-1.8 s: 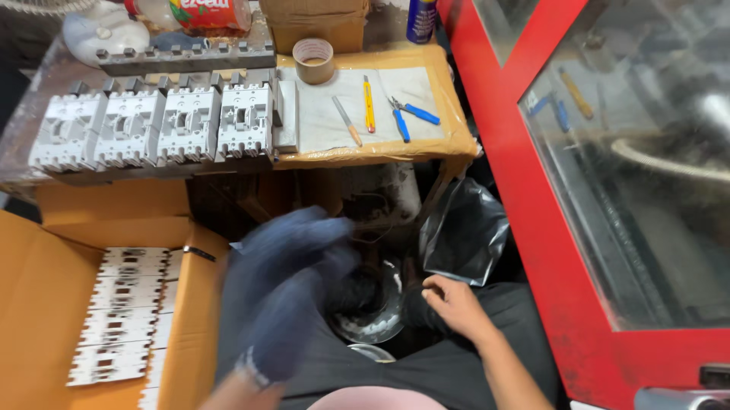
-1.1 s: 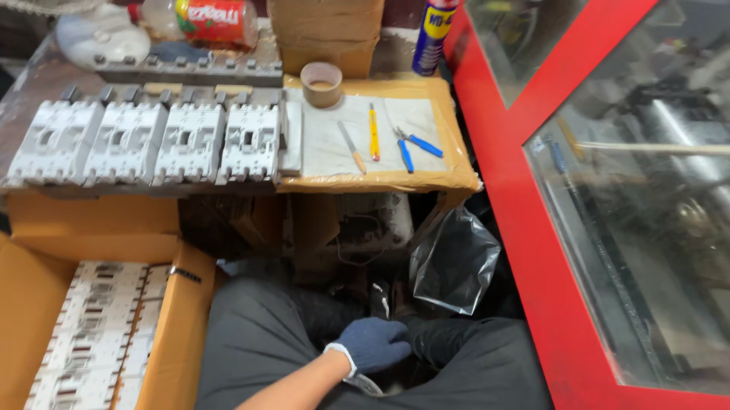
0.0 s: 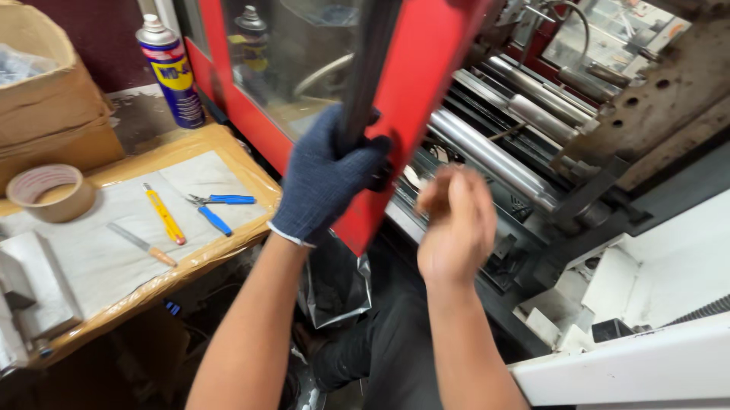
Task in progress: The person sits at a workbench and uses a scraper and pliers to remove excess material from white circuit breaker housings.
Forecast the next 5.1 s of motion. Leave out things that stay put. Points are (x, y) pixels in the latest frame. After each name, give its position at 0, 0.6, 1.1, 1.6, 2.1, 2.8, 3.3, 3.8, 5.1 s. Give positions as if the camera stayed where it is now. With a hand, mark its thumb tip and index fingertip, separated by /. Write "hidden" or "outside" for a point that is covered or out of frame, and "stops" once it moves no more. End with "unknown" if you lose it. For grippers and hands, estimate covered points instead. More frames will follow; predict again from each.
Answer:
red sliding machine door with windows: (325, 85) (300, 64) (294, 54) (333, 100) (324, 210) (321, 319) stops
white circuit breaker housing: hidden hidden hidden (420, 280) (357, 337) outside (239, 409) (228, 403) (226, 408)
blue-handled cutting pliers: (213, 208) (213, 208) (213, 208) (213, 208) (213, 208) (213, 208) (199, 213) (304, 389) (297, 387)
left hand: (384, 147)/(373, 121) (334, 110)/(319, 82) (329, 111)/(316, 90) (402, 157)/(395, 119) (493, 297)/(468, 213) outside/(241, 371) (227, 391)/(220, 367) (177, 393)/(206, 355) (182, 395)/(209, 361)

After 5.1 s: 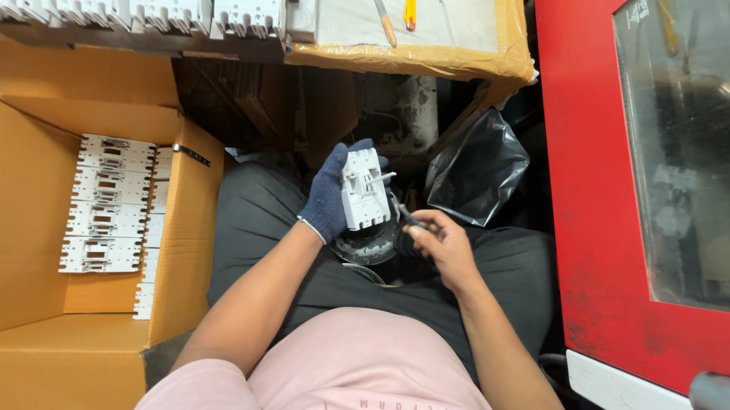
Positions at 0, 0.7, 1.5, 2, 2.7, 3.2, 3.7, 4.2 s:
white circuit breaker housing: (364, 189) (441, 237) (381, 192) (389, 207) (389, 195) (378, 193) (373, 184) outside
blue-handled cutting pliers: (414, 221) (470, 204) (409, 238) (416, 243) (465, 167) (446, 13) (463, 13) (463, 13)
metal file with wooden handle: (384, 19) (384, 19) (384, 19) (384, 19) (384, 19) (384, 19) (404, 30) (431, 85)
left hand: (348, 153)/(374, 147) (422, 241)/(432, 205) (387, 194)/(393, 160) (392, 208)/(409, 175) (392, 193)/(393, 160) (384, 193)/(390, 175) (378, 182)/(384, 165) outside
right hand: (413, 230)/(411, 218) (475, 204)/(466, 203) (401, 246)/(412, 220) (412, 254)/(404, 233) (457, 173)/(466, 156) (420, 11)/(431, 1) (417, 53)/(413, 45) (435, 98)/(424, 100)

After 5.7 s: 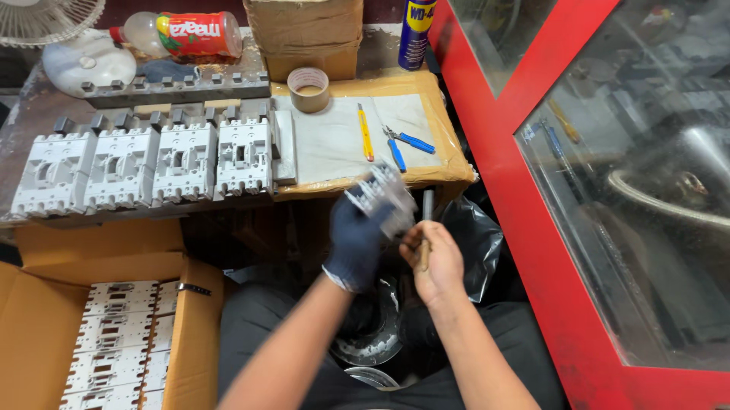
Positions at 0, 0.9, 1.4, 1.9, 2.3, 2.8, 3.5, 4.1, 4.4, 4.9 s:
white circuit breaker housing: (384, 199) (346, 147) (346, 148) (343, 143) (343, 146) (343, 157) (347, 150) (346, 152) (345, 269) (358, 294)
metal file with wooden handle: (425, 228) (400, 203) (359, 186) (357, 167) (376, 227) (389, 219) (365, 195) (383, 238) (391, 234) (339, 165)
left hand: (391, 208)/(388, 185) (349, 145)/(350, 123) (348, 148)/(349, 127) (347, 146)/(348, 130) (350, 153)/(349, 127) (347, 157)/(344, 130) (351, 155)/(352, 129) (353, 159)/(347, 127) (351, 271)/(351, 251) (365, 304)/(365, 295)
right hand: (429, 227)/(421, 231) (407, 209)/(399, 219) (362, 186)/(358, 197) (351, 170)/(348, 181) (382, 233)/(377, 244) (396, 230)/(388, 238) (371, 200)/(366, 212) (389, 245)/(384, 256) (397, 246)/(391, 252) (363, 191)/(361, 184)

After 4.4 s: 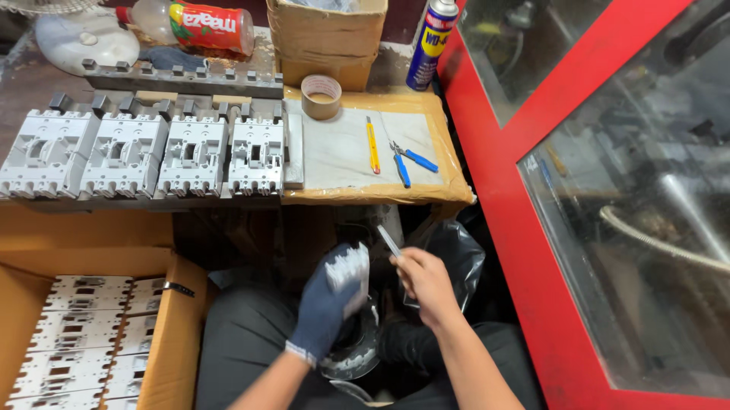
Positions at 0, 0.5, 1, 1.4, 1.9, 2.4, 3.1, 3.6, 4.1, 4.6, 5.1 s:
white circuit breaker housing: (349, 277) (355, 303) (353, 299) (354, 320) (379, 337) (388, 320) (351, 302) (368, 309) (366, 313) (358, 300) (360, 302)
metal file with wooden handle: (391, 245) (343, 175) stops
yellow utility knife: (372, 146) (372, 146) (370, 136) (406, 300) (411, 310) (421, 301) (394, 337) (379, 335) (376, 344) (384, 351) (377, 348)
left hand: (356, 279)/(355, 259) (362, 313)/(362, 304) (361, 310)/(355, 300) (362, 291)/(367, 298) (386, 329)/(391, 319) (371, 324)/(376, 294) (326, 285)/(352, 258) (355, 306)/(366, 265) (347, 298)/(365, 264) (332, 268)/(359, 259) (334, 270)/(359, 261)
right hand: (398, 256)/(392, 262) (368, 200)/(365, 193) (372, 144)/(381, 133) (399, 292)/(394, 291) (393, 308)/(395, 310) (397, 315)/(407, 310) (398, 349)/(389, 332) (382, 347)/(394, 354) (381, 357)/(390, 360) (382, 354)/(381, 351) (376, 353)/(376, 350)

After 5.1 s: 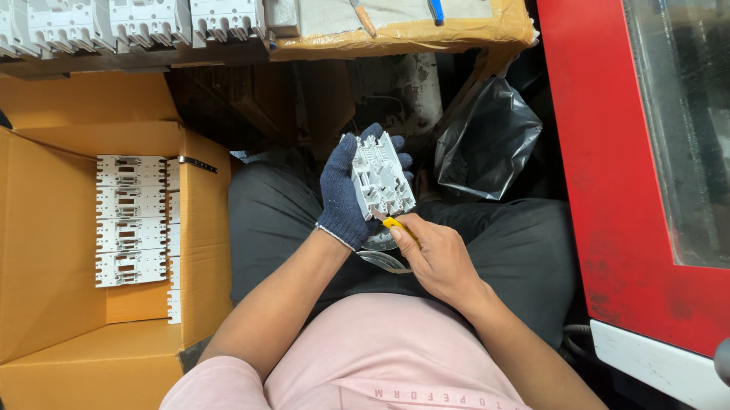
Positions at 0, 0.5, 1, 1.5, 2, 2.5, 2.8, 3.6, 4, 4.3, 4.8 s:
white circuit breaker housing: (380, 177) (378, 172) (374, 157) (372, 156) (364, 161) (366, 163) (364, 161) (403, 224) (382, 178) (390, 180) (398, 181)
yellow utility knife: (396, 225) (384, 225) (398, 230) (386, 224) (417, 202) (414, 200) (422, 211) (472, 186) (444, 200) (415, 211) (409, 200)
left hand: (347, 139)/(379, 128) (344, 136)/(369, 129) (331, 131)/(377, 118) (333, 132)/(377, 119) (328, 135)/(362, 124) (334, 136)/(362, 125) (328, 136)/(363, 123) (393, 184)/(432, 196) (349, 149)/(396, 124) (351, 150)/(399, 121) (372, 168)/(402, 133)
right hand: (392, 231)/(394, 227) (381, 241)/(379, 244) (390, 231)/(391, 220) (383, 235)/(387, 224) (414, 211)/(421, 192) (412, 209)/(416, 191) (415, 213)/(413, 204) (438, 211)/(441, 179) (450, 209)/(433, 197) (416, 224)/(424, 230) (408, 214)/(423, 223)

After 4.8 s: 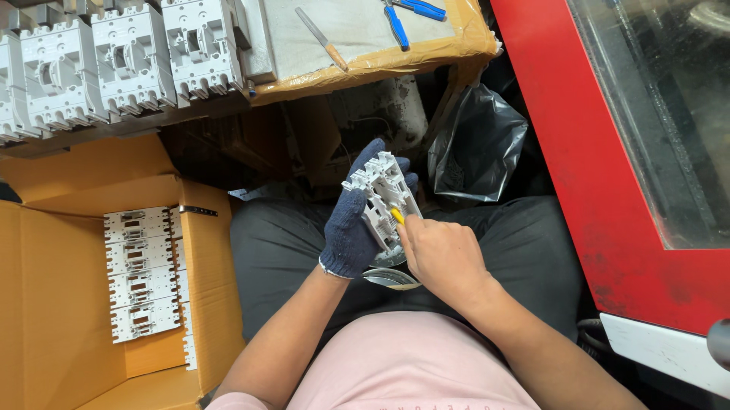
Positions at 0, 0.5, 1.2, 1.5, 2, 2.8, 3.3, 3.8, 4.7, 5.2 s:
white circuit breaker housing: (383, 200) (372, 200) (371, 194) (366, 193) (362, 193) (364, 195) (364, 196) (339, 164) hidden hidden
yellow utility knife: (398, 216) (401, 239) (378, 281) (416, 243) (409, 229) (433, 227) (435, 224) (444, 212) (400, 220) (390, 216)
left hand: (355, 193)/(380, 154) (327, 170)/(365, 144) (337, 164)/(365, 144) (329, 162)/(360, 143) (325, 163)/(355, 140) (334, 175)/(350, 141) (325, 177)/(354, 136) (320, 146)/(330, 74) outside unknown
right hand: (398, 230)/(415, 237) (406, 249)/(401, 240) (384, 280)/(380, 274) (411, 251)/(405, 235) (412, 237)/(403, 216) (411, 230)/(402, 218) (407, 229)/(402, 216) (422, 220)/(419, 204) (406, 230)/(397, 216) (398, 224)/(388, 211)

